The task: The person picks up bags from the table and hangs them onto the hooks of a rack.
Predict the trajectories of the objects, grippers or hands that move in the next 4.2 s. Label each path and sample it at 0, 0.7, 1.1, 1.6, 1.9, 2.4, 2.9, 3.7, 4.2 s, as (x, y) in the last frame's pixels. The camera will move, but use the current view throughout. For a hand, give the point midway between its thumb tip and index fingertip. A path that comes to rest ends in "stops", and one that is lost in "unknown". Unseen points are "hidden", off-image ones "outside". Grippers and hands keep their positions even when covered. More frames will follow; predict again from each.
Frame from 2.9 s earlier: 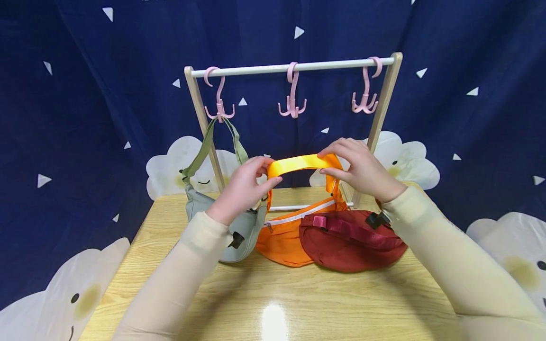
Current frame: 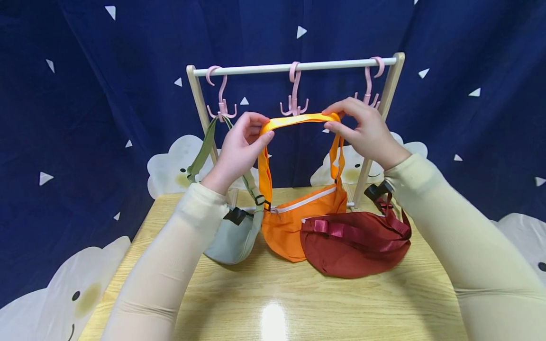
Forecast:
left hand: (274, 128) (275, 124) (276, 121) (274, 117) (273, 117) (274, 117) (276, 120) (276, 125) (277, 128)
right hand: (326, 120) (322, 115) (320, 110) (317, 110) (314, 110) (313, 109) (312, 111) (311, 115) (310, 118)

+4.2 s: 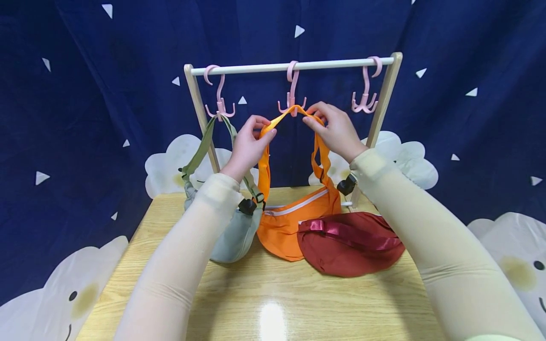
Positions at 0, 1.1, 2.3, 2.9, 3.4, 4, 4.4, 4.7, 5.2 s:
left hand: (275, 127) (276, 138) (278, 143) (279, 156) (282, 181) (289, 209) (300, 225) (309, 233) (312, 239)
right hand: (308, 117) (309, 125) (311, 141) (319, 149) (323, 176) (323, 202) (323, 213) (323, 222) (328, 230)

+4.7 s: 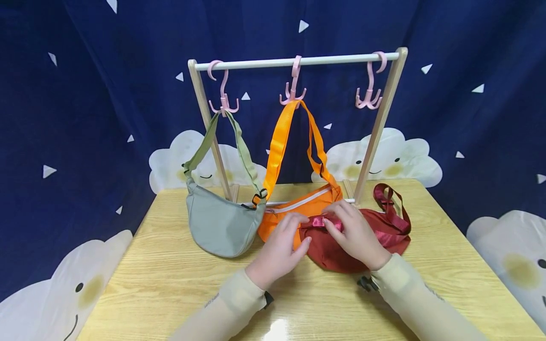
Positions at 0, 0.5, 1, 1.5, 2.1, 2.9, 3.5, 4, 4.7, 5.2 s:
left hand: (312, 229) (315, 235) (316, 236) (319, 231) (330, 228) (340, 230) (341, 233) stops
right hand: (325, 218) (330, 227) (336, 232) (347, 227) (359, 225) (358, 232) (358, 235) (358, 237) (358, 236) (355, 232)

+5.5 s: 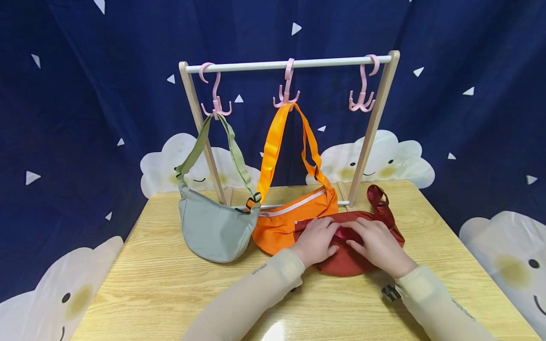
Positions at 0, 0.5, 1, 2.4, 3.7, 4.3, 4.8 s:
left hand: (340, 236) (342, 232) (342, 229) (331, 226) (317, 219) (315, 213) (313, 209)
right hand: (346, 234) (344, 231) (344, 234) (347, 228) (360, 217) (358, 211) (360, 209)

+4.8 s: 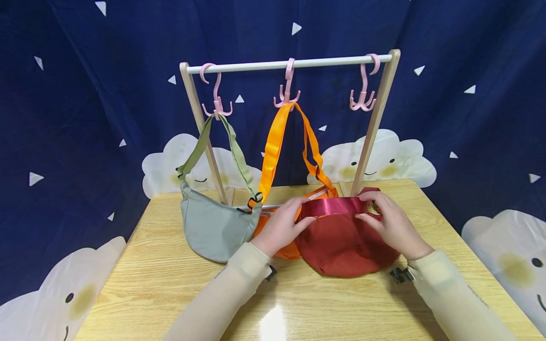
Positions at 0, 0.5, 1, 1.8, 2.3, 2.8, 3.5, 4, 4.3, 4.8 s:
left hand: (314, 209) (312, 206) (313, 202) (316, 199) (318, 199) (320, 198) (323, 199) (331, 198) (333, 202) (326, 203)
right hand: (361, 209) (360, 203) (361, 193) (363, 184) (360, 182) (356, 182) (348, 191) (342, 195) (339, 200) (335, 204)

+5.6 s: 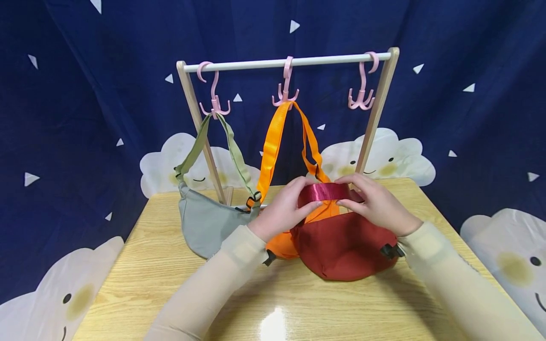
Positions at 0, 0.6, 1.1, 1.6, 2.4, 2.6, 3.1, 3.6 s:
dark red shoulder bag: (346, 245) (348, 246) (348, 248) (343, 251) (332, 248) (329, 247) (324, 245) (327, 243)
left hand: (321, 195) (317, 187) (316, 177) (316, 164) (316, 146) (314, 141) (314, 132) (318, 123)
right hand: (340, 194) (347, 187) (349, 172) (351, 159) (353, 139) (358, 133) (364, 123) (368, 115)

